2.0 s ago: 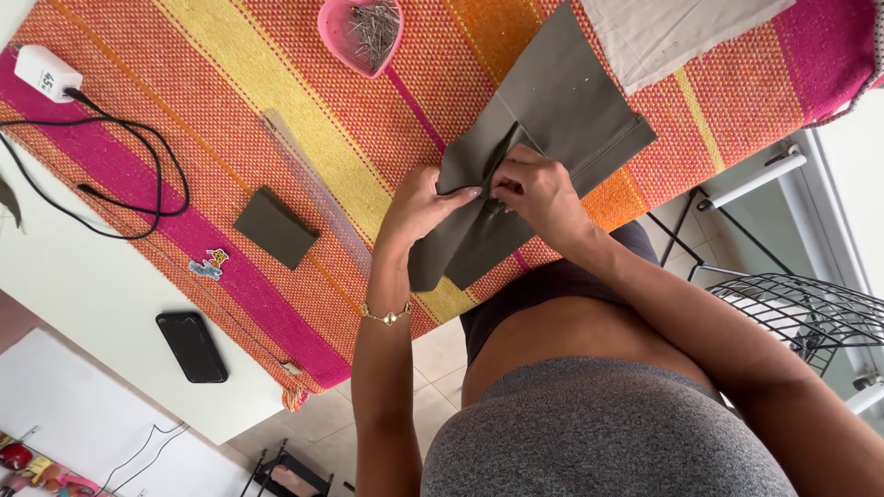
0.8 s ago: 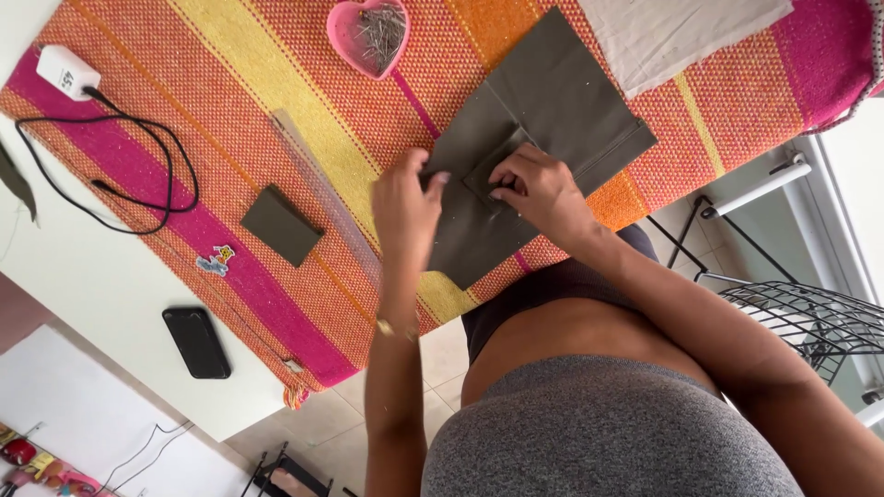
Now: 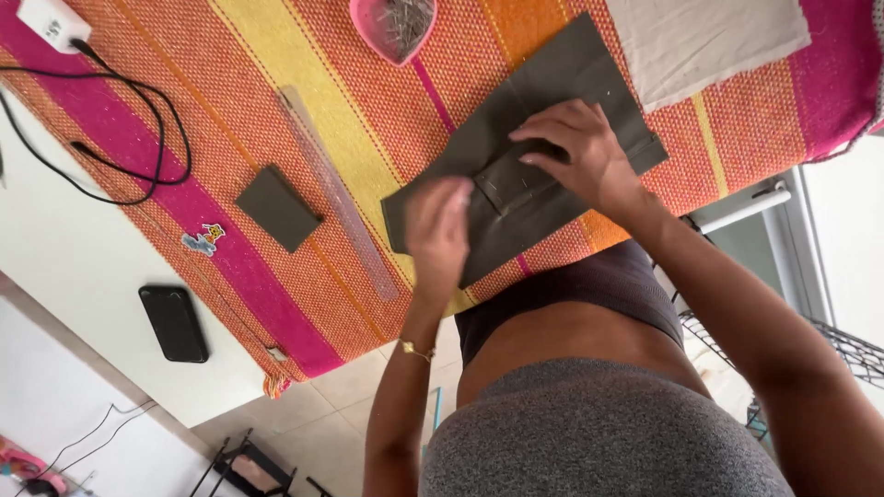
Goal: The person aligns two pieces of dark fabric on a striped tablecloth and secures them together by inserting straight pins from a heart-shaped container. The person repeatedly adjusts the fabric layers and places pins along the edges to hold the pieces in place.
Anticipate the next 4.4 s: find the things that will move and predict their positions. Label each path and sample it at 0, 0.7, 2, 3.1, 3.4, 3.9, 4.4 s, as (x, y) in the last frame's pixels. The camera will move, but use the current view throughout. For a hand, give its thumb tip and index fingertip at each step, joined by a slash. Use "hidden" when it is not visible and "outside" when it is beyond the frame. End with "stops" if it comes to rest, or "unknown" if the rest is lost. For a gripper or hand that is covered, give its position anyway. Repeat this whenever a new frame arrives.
left hand: (462, 201)/(469, 185) (508, 209)/(508, 171) (570, 200)/(546, 156) (575, 198)/(544, 152) (574, 197)/(543, 150) (577, 195)/(543, 154) (549, 192)/(542, 147)
right hand: (519, 157)/(517, 133) (527, 134)/(524, 130) (546, 132)/(540, 118) (552, 139)/(544, 129) (551, 138)/(543, 129) (552, 129)/(548, 128) (536, 84)/(528, 80)

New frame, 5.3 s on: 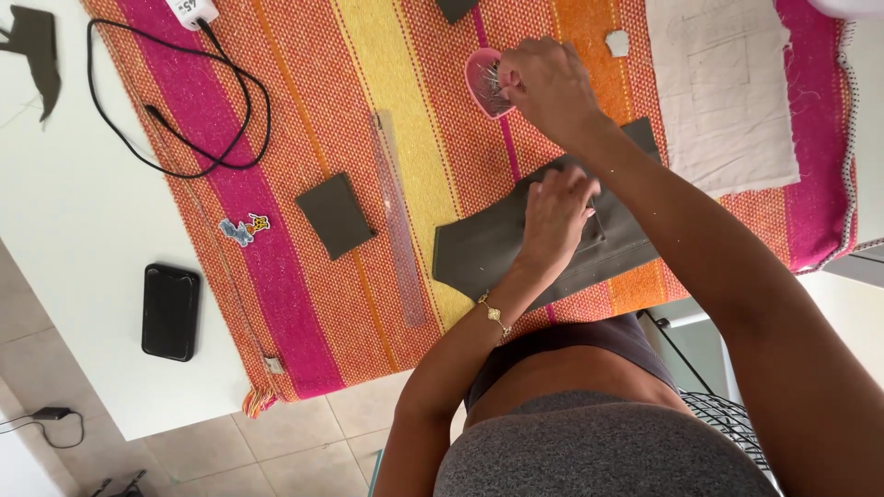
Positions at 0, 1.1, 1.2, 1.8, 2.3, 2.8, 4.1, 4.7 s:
dark olive fabric panel with pinned pocket: (552, 228) (547, 237) (548, 235) (562, 203) (566, 196) (569, 181) (571, 186) (568, 190)
left hand: (590, 211)/(591, 197) (579, 211)/(563, 195) (580, 210)/(559, 195) (562, 178)/(535, 179) (554, 185)/(534, 208) (553, 186)/(536, 205) (551, 180)/(543, 188) (554, 180)/(543, 187)
right hand: (506, 93)/(507, 85) (500, 67)/(496, 61) (497, 67)/(492, 53) (641, 151)/(642, 143) (569, 170)/(570, 165) (565, 166)/(564, 165) (574, 179)/(574, 181) (572, 194)/(570, 191)

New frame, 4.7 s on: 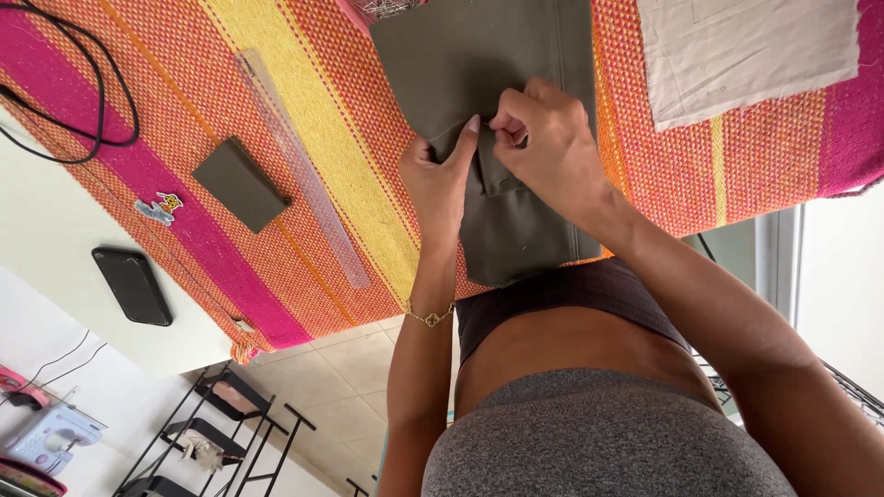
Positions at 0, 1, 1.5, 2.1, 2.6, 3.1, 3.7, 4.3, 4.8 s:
dark olive fabric panel with pinned pocket: (503, 127) (503, 129) (515, 137) (520, 151) (524, 155) (505, 124) (500, 123) (500, 130) (500, 130)
straight pin: (490, 126) (493, 131) (502, 133) hidden hidden (520, 114) hidden hidden (521, 117)
left hand: (476, 120)/(469, 127) (480, 120)/(468, 111) (490, 126)/(478, 134) (499, 132)/(480, 138) (503, 129)/(484, 126) (469, 115)/(442, 88) (487, 108)/(465, 106) (513, 168)/(499, 119) (427, 209)/(390, 175)
right hand: (511, 130)/(502, 131) (497, 128)/(502, 131) (516, 123)/(518, 128) (515, 132)/(524, 128) (520, 137)/(531, 53) (518, 140)/(523, 94) (512, 176)/(512, 136) (512, 162)/(509, 108) (564, 33)/outside

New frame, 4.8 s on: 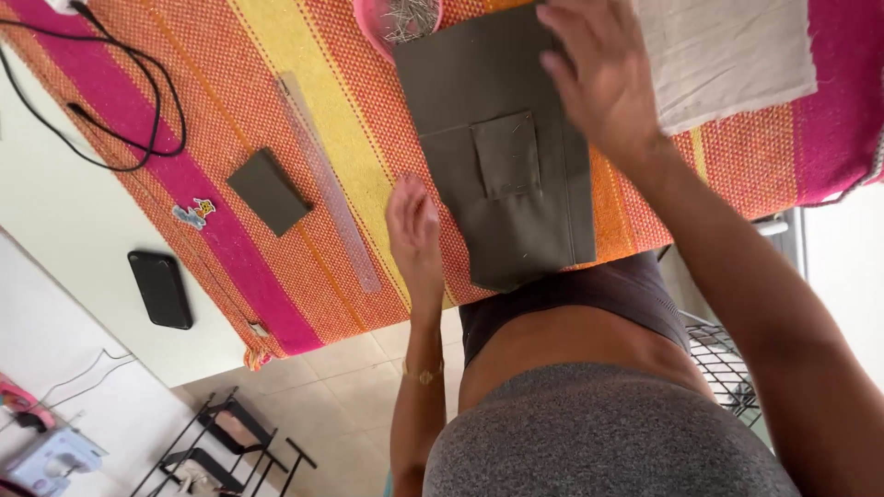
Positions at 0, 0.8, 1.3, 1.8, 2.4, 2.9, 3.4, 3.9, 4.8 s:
straight pin: hidden (508, 191) (506, 189) (546, 152) (605, 148) (568, 154) (531, 161) (492, 167) (494, 157)
left hand: (432, 207)/(399, 180) (496, 192)/(477, 182) (498, 187)/(479, 178) (475, 200)/(469, 195) (495, 183)/(499, 166) (494, 182)/(491, 153) (501, 180)/(486, 143) (460, 178)/(448, 167) (489, 160)/(470, 147)
right hand: (551, 53)/(546, 14) (513, 187)/(516, 180) (509, 183)/(513, 181) (557, 151)/(563, 149) (612, 146)/(621, 138) (571, 146)/(573, 140) (504, 141)/(502, 138) (496, 163)/(497, 163) (507, 158)/(504, 158)

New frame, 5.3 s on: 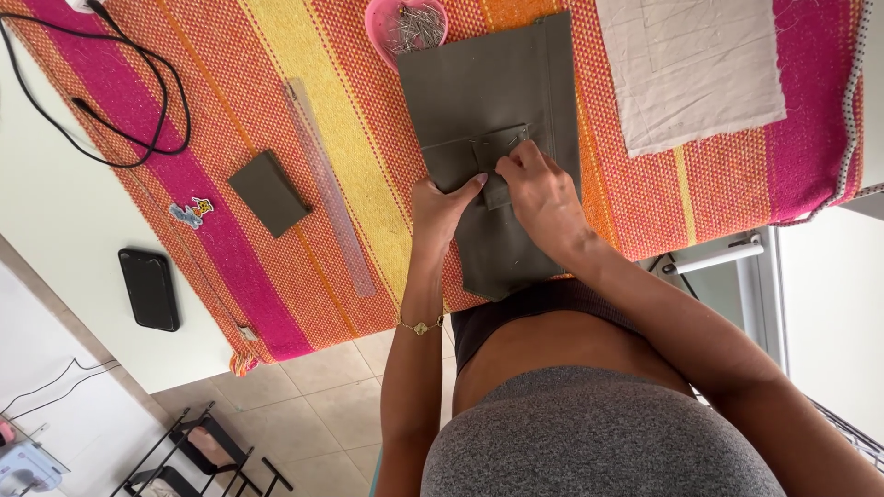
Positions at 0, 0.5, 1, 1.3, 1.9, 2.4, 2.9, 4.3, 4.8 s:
dark olive fabric panel with pinned pocket: (497, 152) (500, 153) (502, 153) (502, 153) (498, 155) (499, 158) (499, 158) (507, 169) (509, 209)
straight pin: hidden hidden hidden hidden hidden hidden hidden (525, 137) (550, 192)
straight pin: (495, 173) (499, 174) (501, 172) (503, 171) (506, 168) hidden hidden hidden (507, 223)
left hand: (487, 176)/(476, 170) (487, 180)/(478, 172) (487, 184)/(478, 188) (491, 180)/(479, 194) (482, 176)/(472, 190) (506, 187)/(500, 144) (443, 185)/(399, 167) (494, 289)/(482, 278) (354, 217)/(330, 197)
right hand: (513, 172)/(504, 176) (507, 168)/(505, 167) (511, 167)/(506, 169) (510, 167)/(506, 169) (514, 171)/(510, 164) (511, 179)/(504, 133) (499, 198)/(497, 140) (472, 72)/(479, 37) (642, 135)/(652, 126)

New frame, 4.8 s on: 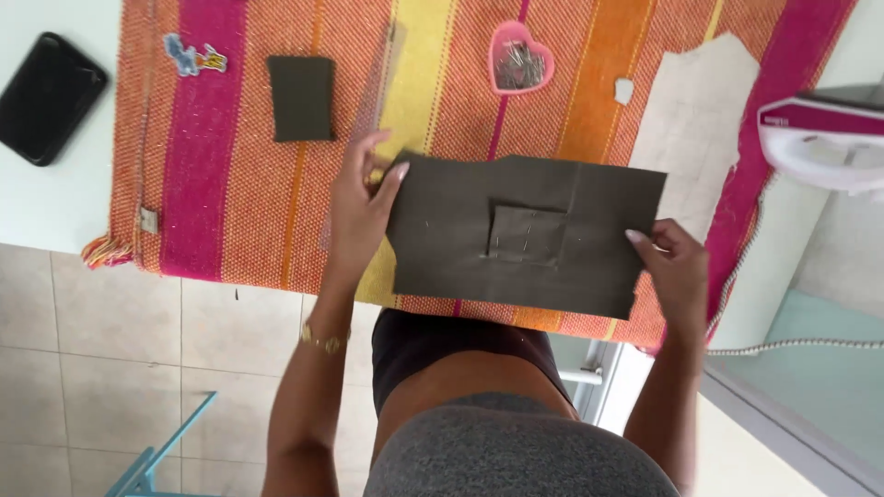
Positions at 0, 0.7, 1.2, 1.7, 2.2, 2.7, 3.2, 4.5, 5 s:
dark olive fabric panel with pinned pocket: (519, 235) (513, 226) (513, 226) (513, 226) (513, 226) (526, 224) (525, 226) (535, 230) (536, 241)
straight pin: hidden hidden hidden (570, 114) (545, 166) (520, 216) (513, 213) (496, 224) (494, 236)
left hand: (402, 161)/(384, 131) (530, 243)/(533, 193) (353, 322)/(331, 295) (364, 324)/(344, 297) (452, 233)/(460, 224) (504, 212)/(497, 205) (485, 214)/(479, 192) (492, 216)/(470, 188) (493, 234)/(479, 227)
right hand: (630, 235)/(638, 233) (531, 230)/(542, 195) (536, 86)/(539, 68) (572, 109)/(575, 101) (582, 139)/(587, 137) (525, 227)/(528, 220) (517, 223)/(521, 220) (497, 234)/(501, 229) (500, 238)/(503, 231)

